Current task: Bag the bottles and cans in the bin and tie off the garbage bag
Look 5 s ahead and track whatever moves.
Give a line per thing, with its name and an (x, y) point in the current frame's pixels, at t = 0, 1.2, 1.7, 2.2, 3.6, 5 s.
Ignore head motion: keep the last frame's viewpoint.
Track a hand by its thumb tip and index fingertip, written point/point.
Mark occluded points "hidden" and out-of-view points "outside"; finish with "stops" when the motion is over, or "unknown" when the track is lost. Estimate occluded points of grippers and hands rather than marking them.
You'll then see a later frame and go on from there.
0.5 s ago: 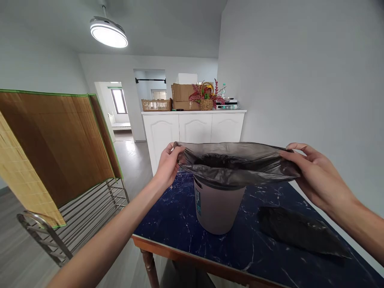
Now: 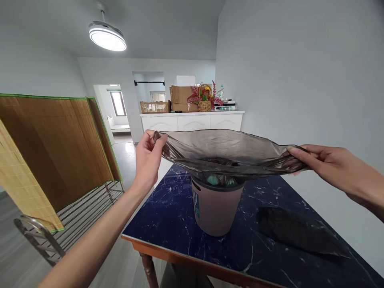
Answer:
black garbage bag with bottles and cans: (223, 156) (220, 130) (159, 94) (142, 180) (147, 245) (178, 243)
left hand: (169, 137)/(161, 143) (170, 73)/(164, 83) unknown
right hand: (287, 150)/(285, 155) (280, 85)/(281, 86) (274, 0)/(276, 11) (206, 121)/(209, 130) (121, 194)/(129, 204) (231, 268)/(221, 214)

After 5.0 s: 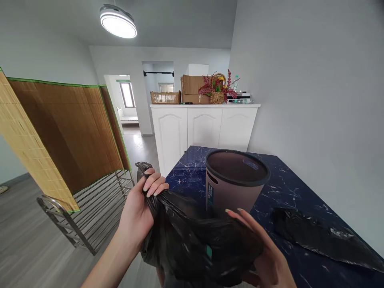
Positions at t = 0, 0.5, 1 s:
left hand: (155, 175)/(146, 175) (147, 172)/(140, 175) (169, 182)/(167, 201)
right hand: (258, 269)/(238, 209) (243, 239)/(234, 232) (223, 184)/(228, 216)

